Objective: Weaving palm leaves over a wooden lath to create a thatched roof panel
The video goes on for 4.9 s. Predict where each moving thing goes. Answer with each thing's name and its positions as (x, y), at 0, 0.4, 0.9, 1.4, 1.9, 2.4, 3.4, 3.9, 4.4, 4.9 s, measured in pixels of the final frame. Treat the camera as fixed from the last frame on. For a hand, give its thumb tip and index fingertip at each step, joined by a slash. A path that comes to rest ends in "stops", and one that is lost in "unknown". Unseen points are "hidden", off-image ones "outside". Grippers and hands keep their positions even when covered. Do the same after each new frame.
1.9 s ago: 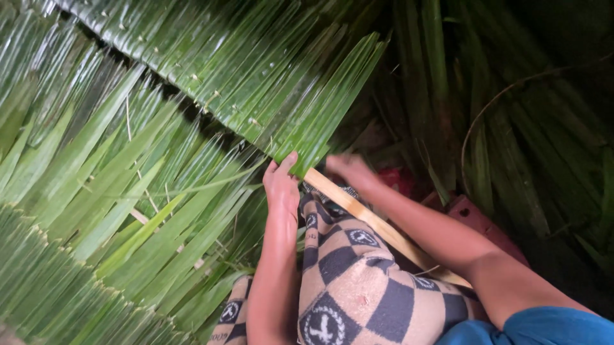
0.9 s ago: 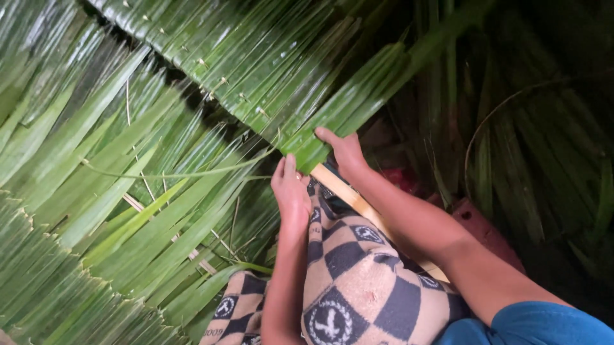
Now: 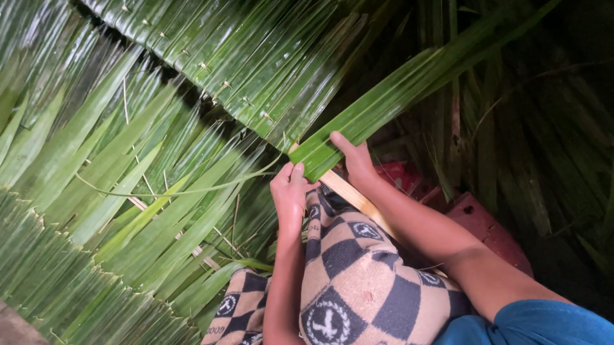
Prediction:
palm thatch panel on wooden lath: (235, 72) (235, 72) (235, 72) (235, 56) (235, 55) (235, 56) (236, 53) (227, 36) (178, 43) (216, 60)
folded green palm leaf: (374, 105) (378, 120) (336, 83) (327, 81) (328, 79) (329, 74) (331, 75) (327, 69) (321, 77) (320, 85)
left hand: (300, 166)/(301, 162) (294, 162)/(296, 158) (282, 144)/(290, 146) (281, 141)/(291, 147) (292, 147)/(296, 151) (278, 129)/(275, 126) (279, 122)/(273, 124) (278, 123)/(275, 122) (250, 154)/(245, 150) (273, 143)/(264, 141)
right hand: (332, 132)/(342, 128) (333, 140)/(338, 141) (303, 104)/(311, 101) (304, 103)/(308, 104) (301, 102)/(305, 108) (295, 111)/(302, 111) (335, 86)/(330, 86) (385, 20)/outside (368, 105)/(377, 89) (341, 88)/(349, 74)

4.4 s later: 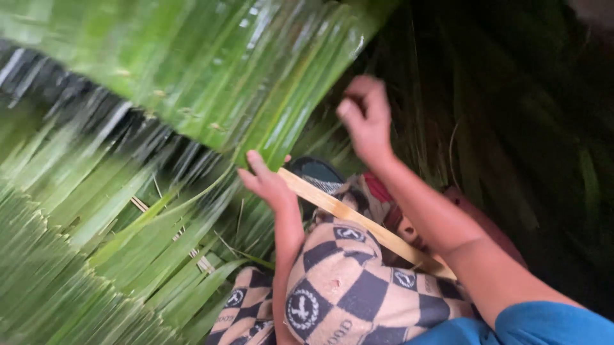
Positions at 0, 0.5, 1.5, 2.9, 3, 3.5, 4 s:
palm thatch panel on wooden lath: (192, 67) (220, 85) (232, 81) (239, 89) (238, 84) stops
folded green palm leaf: (307, 91) (309, 105) (313, 108) (323, 112) (322, 107) (317, 107) (315, 105)
thin green stitching strip: (178, 206) (178, 206) (178, 206) (178, 206) (216, 144) (185, 154) (214, 148)
left hand: (247, 156)/(243, 156) (269, 155)/(261, 156) (271, 154)/(262, 156) (263, 142)/(258, 150) (272, 142)/(260, 151) (276, 143)/(268, 151) (189, 136)/(185, 119)
right hand: (343, 102)/(350, 89) (326, 107)/(333, 96) (345, 94)/(342, 86) (291, 127)/(302, 126) (294, 127)/(304, 128) (286, 137)/(298, 134) (286, 129)/(317, 137)

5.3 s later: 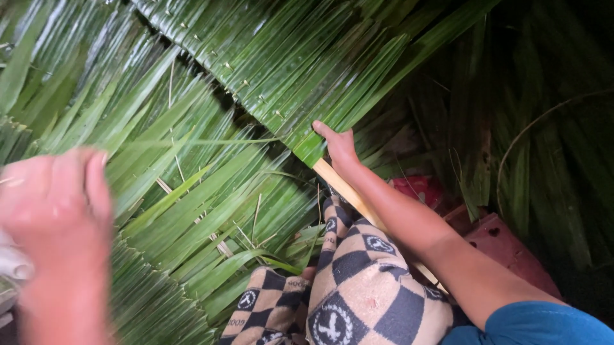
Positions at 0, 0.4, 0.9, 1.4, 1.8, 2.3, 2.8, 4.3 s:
thin green stitching strip: (192, 142) (291, 155) (303, 169) (308, 170) (307, 170) (307, 174) (307, 168) (295, 136)
left hand: (101, 154)/(93, 167) (284, 136)/(283, 136) (289, 134)/(289, 136) (291, 138)/(295, 135) (292, 135)/(294, 136) (292, 136)/(294, 136) (293, 135)/(294, 136) (277, 148)/(272, 140)
right hand: (315, 124)/(354, 130) (314, 125)/(327, 121) (318, 127)/(331, 123) (320, 129)/(333, 126) (314, 126)/(328, 121) (317, 129)/(327, 124) (317, 129)/(330, 124) (315, 127)/(329, 119)

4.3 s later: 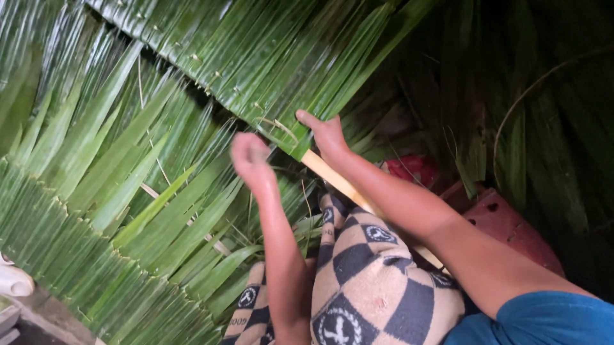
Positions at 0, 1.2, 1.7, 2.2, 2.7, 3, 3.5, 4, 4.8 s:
palm thatch panel on wooden lath: (245, 58) (248, 73) (250, 73) (251, 75) (255, 74) (250, 73) (251, 70) (243, 71) (255, 66)
left hand: (260, 143)/(253, 135) (297, 159)/(296, 147) (290, 138)/(297, 132) (296, 137)/(303, 131) (297, 138)/(303, 132) (299, 133)/(305, 127) (302, 128)/(309, 123) (301, 130)/(310, 126) (304, 140)/(307, 139)
right hand: (298, 116)/(313, 106) (294, 119)/(310, 107) (294, 118)/(308, 108) (295, 117)/(311, 109) (297, 120)/(312, 109) (296, 117)/(312, 108) (297, 113)/(313, 100) (298, 115)/(315, 100) (307, 112)/(324, 93)

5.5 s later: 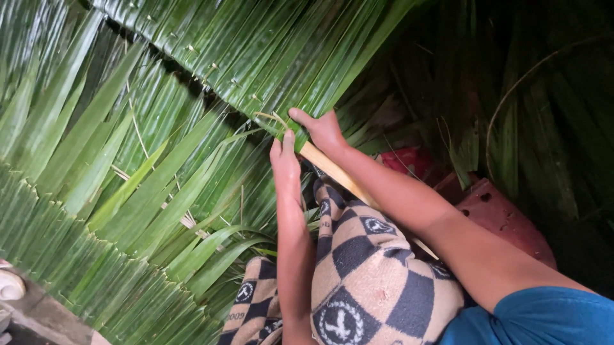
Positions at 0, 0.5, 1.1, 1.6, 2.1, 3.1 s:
palm thatch panel on wooden lath: (242, 53) (245, 51) (241, 35) (234, 38) (236, 30) (267, 58)
folded green palm leaf: (336, 72) (343, 73) (346, 60) (337, 59) (346, 65) hidden
thin green stitching strip: (272, 118) (280, 119) (268, 147) (314, 165) (258, 145) hidden
left hand: (286, 133)/(291, 134) (293, 130)/(289, 145) (295, 137)/(294, 129) (287, 198)/(310, 217) (296, 140)/(309, 135) (284, 123)/(292, 112)
right hand: (290, 113)/(305, 99) (296, 111)/(310, 98) (300, 105)/(316, 91) (303, 111)/(318, 97) (296, 122)/(303, 140) (381, 114)/(370, 116)

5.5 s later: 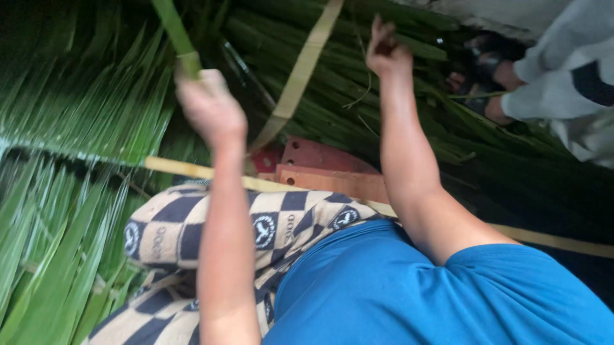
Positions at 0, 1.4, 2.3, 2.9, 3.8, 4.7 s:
long green palm leaf: (175, 34) (139, 82) (100, 88) (58, 124) (106, 169) (149, 96)
broad green palm leaf: hidden hidden (297, 48) (232, 23) hidden (177, 70)
left hand: (208, 73)/(192, 59) (73, 112)/(61, 106) (135, 97)/(95, 79) (131, 133)/(92, 137) (96, 177)/(74, 180) (172, 98)/(157, 91)
right hand: (395, 30)/(391, 21) (390, 123)/(387, 121) (346, 93)/(343, 54) (294, 89)/(294, 73) (343, 129)/(343, 126) (184, 74)/(192, 73)

